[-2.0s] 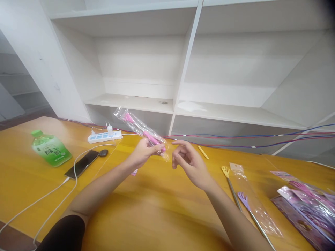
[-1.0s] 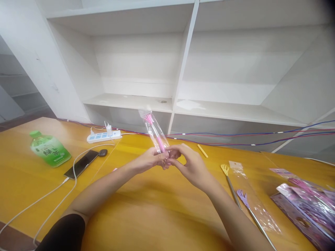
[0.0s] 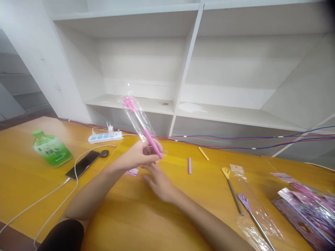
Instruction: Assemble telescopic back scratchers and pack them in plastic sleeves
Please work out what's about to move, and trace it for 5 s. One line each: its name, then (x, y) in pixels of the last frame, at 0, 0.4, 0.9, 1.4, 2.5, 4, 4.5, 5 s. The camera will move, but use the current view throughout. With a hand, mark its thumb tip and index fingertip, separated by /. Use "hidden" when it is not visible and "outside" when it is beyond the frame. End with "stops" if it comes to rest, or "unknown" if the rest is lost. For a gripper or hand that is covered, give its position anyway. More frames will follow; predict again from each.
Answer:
pink back scratcher in clear plastic sleeve: (143, 127) (142, 128) (148, 131) (148, 131) (167, 164) (162, 167) (166, 172) (164, 176)
pink label card: (134, 172) (134, 172) (139, 176) hidden (175, 154) (182, 140) (183, 144) (182, 150)
left hand: (163, 158)/(161, 153) (164, 158)/(163, 152) (165, 163)/(165, 156) (166, 163)/(166, 158) (174, 158)/(175, 151) (171, 165)/(172, 151) (172, 166)/(178, 152) (175, 165)/(180, 151)
right hand: (144, 175)/(141, 167) (136, 190)/(133, 179) (139, 180)/(139, 174) (152, 162)/(151, 164) (179, 154)/(173, 164) (190, 148)/(183, 143) (188, 149)/(181, 145) (186, 153)/(182, 152)

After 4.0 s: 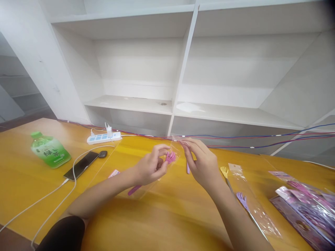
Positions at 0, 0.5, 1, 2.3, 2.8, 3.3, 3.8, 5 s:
pink back scratcher in clear plastic sleeve: (159, 167) (163, 171) (160, 176) (162, 173) (163, 172) (163, 174) (162, 175) (154, 178)
pink label card: (178, 139) (179, 143) (177, 150) (184, 145) (183, 141) (179, 146) (173, 150) (164, 154)
left hand: (168, 165)/(169, 151) (169, 166)/(175, 152) (171, 165)/(176, 151) (172, 167)/(177, 143) (171, 166)/(173, 140) (171, 167)/(172, 141) (163, 151)/(172, 145) (159, 146)/(157, 147)
right hand: (186, 148)/(179, 143) (184, 149)/(177, 145) (182, 153)/(177, 152) (188, 147)/(194, 154) (187, 146)/(190, 148) (185, 149)/(186, 148) (181, 153)/(179, 151) (177, 157)/(173, 155)

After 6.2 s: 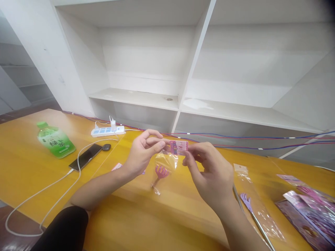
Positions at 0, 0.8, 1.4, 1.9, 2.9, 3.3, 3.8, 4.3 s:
pink back scratcher in clear plastic sleeve: (160, 175) (163, 180) (162, 177) (160, 176) (159, 177) (157, 177) (157, 182) (155, 179)
pink label card: (178, 147) (175, 160) (174, 160) (173, 158) hidden hidden (169, 168) (167, 165)
left hand: (164, 142)/(159, 138) (169, 150)/(165, 148) (167, 153)/(165, 150) (165, 151)/(163, 150) (166, 152)/(161, 149) (166, 153)/(159, 152) (166, 154)/(158, 148) (162, 151)/(154, 145)
right hand: (188, 154)/(186, 152) (191, 166)/(183, 162) (185, 165)/(178, 162) (182, 163)/(175, 159) (183, 171)/(169, 161) (186, 170)/(168, 160) (185, 168)/(177, 165) (183, 169)/(176, 166)

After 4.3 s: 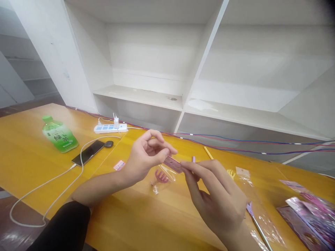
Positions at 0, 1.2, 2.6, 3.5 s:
pink back scratcher in clear plastic sleeve: (161, 178) (158, 178) (165, 167) (171, 170)
pink label card: (173, 165) (165, 171) (177, 151) (179, 153)
left hand: (168, 150)/(160, 144) (170, 152)/(160, 149) (182, 163)/(179, 163) (173, 150)/(179, 158)
right hand: (189, 169)/(183, 165) (179, 176)/(167, 165) (182, 160)/(175, 155) (181, 156)/(178, 146)

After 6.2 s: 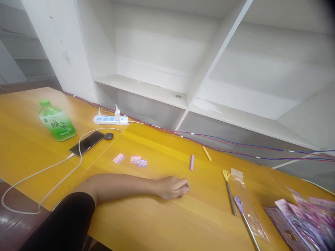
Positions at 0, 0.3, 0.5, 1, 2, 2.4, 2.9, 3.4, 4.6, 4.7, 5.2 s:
purple-claw metal back scratcher: (247, 224) (247, 224) (247, 224) (213, 196) (177, 167) (174, 166) (160, 162) (158, 163) stops
purple handle grip: (192, 162) (192, 162) (192, 162) (192, 162) (192, 162) (194, 159) (177, 180) stops
left hand: (188, 191)/(188, 192) (188, 192)/(189, 192) (189, 193)/(189, 194) (188, 196)/(189, 195) (175, 180)/(172, 186) (177, 185)/(172, 190) (174, 175)/(173, 180) (174, 176)/(172, 178) stops

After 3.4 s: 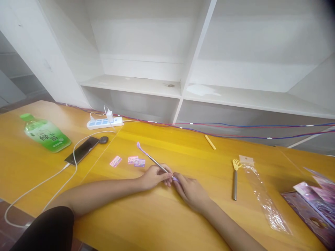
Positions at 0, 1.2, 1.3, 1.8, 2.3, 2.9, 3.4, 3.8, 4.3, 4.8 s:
purple-claw metal back scratcher: (155, 161) (154, 161) (154, 161) (153, 161) (156, 161) (160, 161) (185, 178) (195, 180) (195, 169) (192, 167)
purple handle grip: (175, 179) (174, 180) (174, 180) (175, 179) (175, 181) (174, 184) (170, 184) (167, 184) (165, 183) (163, 180)
left hand: (172, 174)/(171, 175) (172, 175)/(170, 174) (172, 175)/(170, 175) (171, 173)/(170, 173) (173, 177)/(171, 177) (174, 178)/(172, 179) (175, 187)/(168, 190) (173, 190)/(170, 191) (169, 176)/(166, 185) (166, 172)/(164, 179)
right hand: (175, 181)/(173, 180) (174, 182)/(167, 178) (174, 181)/(168, 178) (175, 180)/(171, 176) (174, 182)/(173, 178) (172, 184)/(171, 172) (195, 167)/(186, 163) (223, 164)/(221, 162) (226, 141)/(218, 142) (213, 144)/(207, 144)

